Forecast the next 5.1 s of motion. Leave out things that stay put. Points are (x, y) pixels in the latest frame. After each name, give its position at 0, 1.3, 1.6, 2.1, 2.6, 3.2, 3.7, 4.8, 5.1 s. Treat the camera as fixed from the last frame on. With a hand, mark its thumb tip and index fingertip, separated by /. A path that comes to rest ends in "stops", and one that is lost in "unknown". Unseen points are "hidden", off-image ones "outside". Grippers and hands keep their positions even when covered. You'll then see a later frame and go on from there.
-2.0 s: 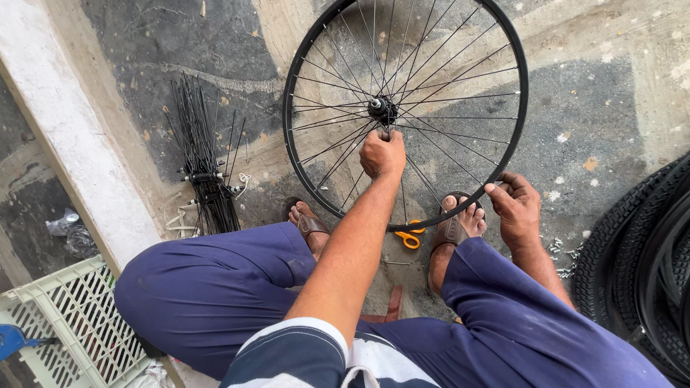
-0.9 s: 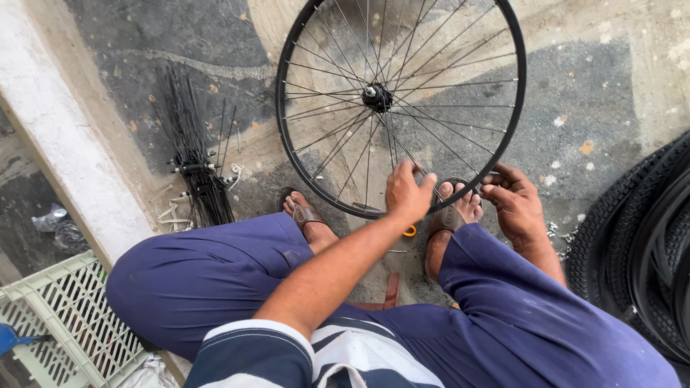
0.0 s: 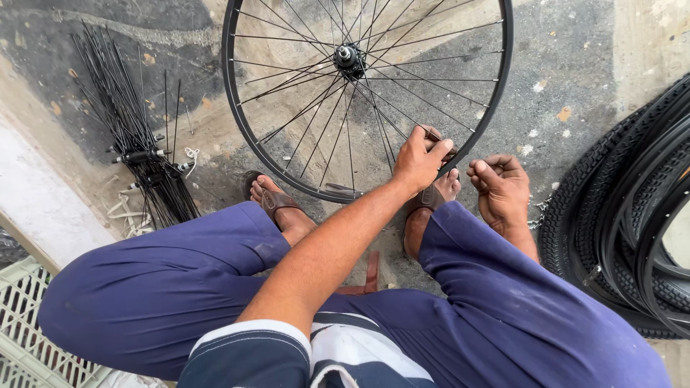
black spoked bicycle wheel: (357, 60) (371, 49) (373, 48) (373, 49) (375, 48) (370, 51) stops
left hand: (448, 143)/(436, 138) (476, 131)/(463, 128) (481, 128)/(466, 126) (478, 129)/(466, 127) (478, 129)/(468, 125) (473, 150)/(480, 137) (481, 137)/(476, 136) (470, 139)/(460, 133) (473, 136)/(474, 129)
right hand: (482, 163)/(488, 159) (489, 148)/(509, 143) (490, 145)/(511, 143) (491, 145)/(512, 143) (491, 144)/(513, 140) (485, 152)/(490, 143) (483, 150)/(489, 143) (477, 145)/(482, 141) (480, 144)/(483, 137)

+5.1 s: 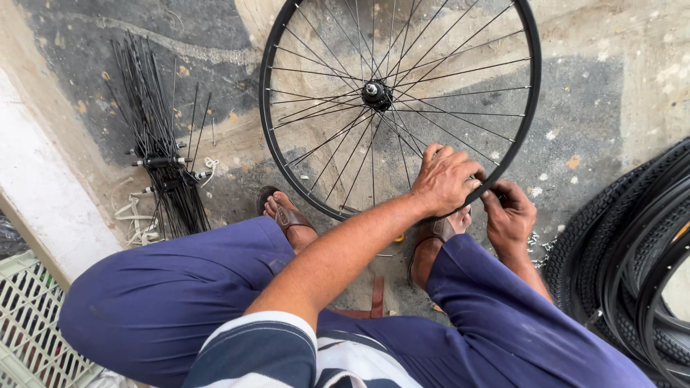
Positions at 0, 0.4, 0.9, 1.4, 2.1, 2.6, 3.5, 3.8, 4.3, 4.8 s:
black spoked bicycle wheel: (386, 94) (383, 86) (377, 89) (376, 93) (375, 90) (372, 106) (377, 102) (379, 98) stops
left hand: (479, 184)/(479, 178) (474, 173)/(469, 167) (471, 172)/(461, 174) (466, 178)/(461, 176) (466, 171)/(463, 166) (411, 196)/(403, 188) (455, 189)/(450, 185) (459, 185)/(451, 181) stops
right hand: (483, 191)/(487, 185) (480, 184)/(484, 175) (474, 186)/(477, 176) (472, 189)/(476, 179) (470, 184)/(474, 175) (484, 211)/(480, 195) (487, 212)/(486, 204) (480, 211)/(480, 203) (469, 205)/(473, 202) (472, 202)/(478, 202)

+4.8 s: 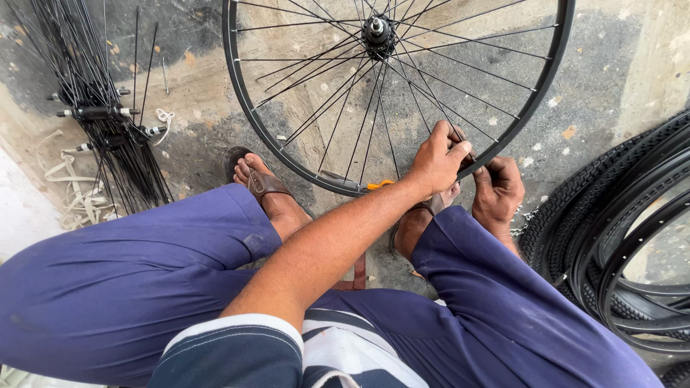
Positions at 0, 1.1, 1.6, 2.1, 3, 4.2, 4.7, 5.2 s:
black spoked bicycle wheel: (386, 36) (385, 28) (380, 28) (377, 30) (375, 32) (373, 29) stops
left hand: (467, 142)/(461, 138) (462, 155)/(476, 141) (461, 152)/(472, 138) (455, 157)/(460, 147) (463, 151)/(456, 147) (390, 84)/(389, 80) (407, 158)/(393, 135) (449, 149)/(437, 141)
right hand: (476, 165)/(482, 165) (463, 161)/(469, 157) (461, 161)/(467, 151) (463, 162)/(471, 149) (462, 166)/(474, 142) (479, 154)/(478, 148) (476, 153)/(476, 145) (466, 177)/(468, 169)

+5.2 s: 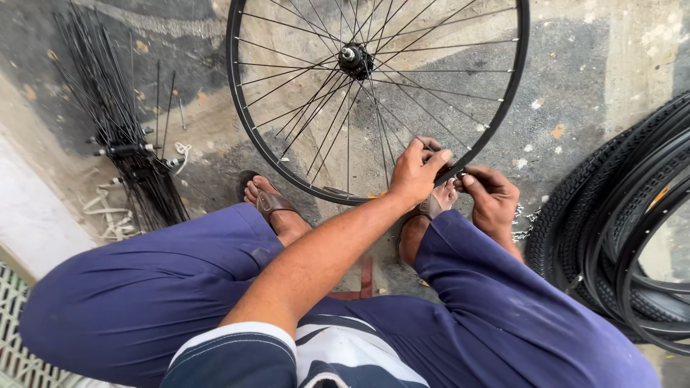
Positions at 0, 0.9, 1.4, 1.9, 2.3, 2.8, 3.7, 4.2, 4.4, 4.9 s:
black spoked bicycle wheel: (364, 59) (365, 59) (366, 60) (362, 60) (361, 61) (360, 63) (357, 68) (357, 71) stops
left hand: (447, 153)/(436, 147) (446, 159)/(432, 162) (449, 163)/(459, 146) (447, 161)/(457, 149) (446, 159)/(456, 154) (442, 165)/(443, 164) (450, 163)/(448, 158) (448, 163)/(442, 162) (435, 152)/(427, 126) (410, 172)/(400, 166)
right hand: (466, 178)/(468, 170) (458, 170)/(462, 162) (460, 168)/(462, 162) (455, 172)/(458, 163) (453, 172)/(457, 164) (448, 177)/(455, 167) (459, 176)/(460, 163) (454, 175)/(457, 162) (493, 168)/(495, 161) (481, 192)/(483, 189)

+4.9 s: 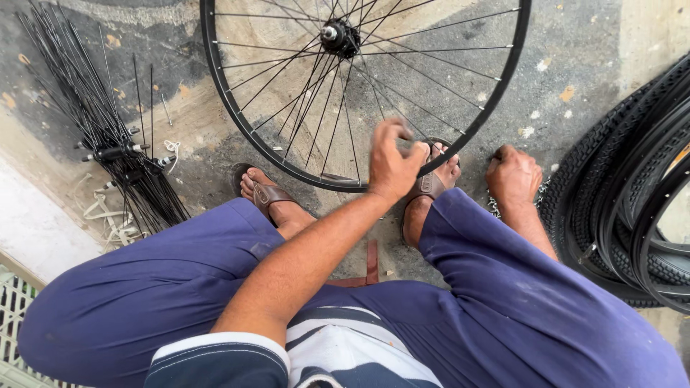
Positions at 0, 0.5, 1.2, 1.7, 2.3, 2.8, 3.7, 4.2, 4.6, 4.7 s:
black spoked bicycle wheel: (350, 39) (357, 33) (354, 31) (354, 32) (353, 32) (354, 24) (346, 17) (345, 21) stops
left hand: (418, 143)/(407, 138) (454, 125)/(446, 113) (458, 125)/(450, 112) (456, 126)/(448, 114) (452, 132)/(449, 119) (461, 130)/(465, 115) (453, 126)/(465, 106) (451, 129)/(463, 108) (450, 130)/(460, 114) (450, 126)/(459, 114)
right hand: (495, 159)/(497, 156) (494, 155)/(491, 149) (474, 143)/(489, 137) (470, 145)/(483, 143) (468, 143)/(472, 136) (467, 141)/(471, 134) (457, 133)/(460, 125) (455, 136)/(459, 126) (456, 139)/(459, 129) (460, 139)/(460, 126)

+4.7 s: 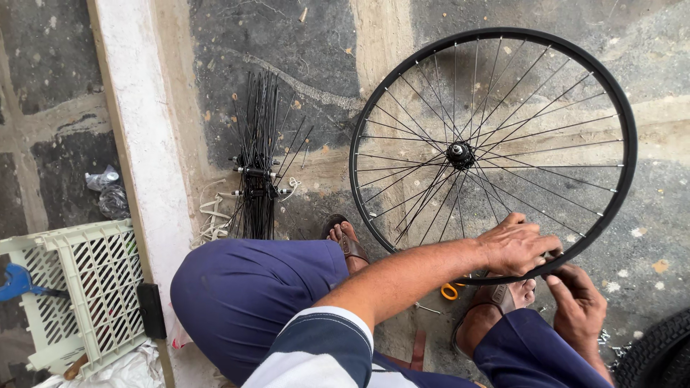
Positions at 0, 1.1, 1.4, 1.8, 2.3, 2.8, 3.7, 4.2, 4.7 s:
left hand: (543, 263)/(553, 256) (371, 113)/(364, 104) (397, 114)/(390, 99) (546, 268)/(557, 258) (542, 275)/(557, 264) (547, 269)/(557, 258) (577, 238)/(563, 238) (575, 237)/(562, 237) (565, 249)/(555, 242)

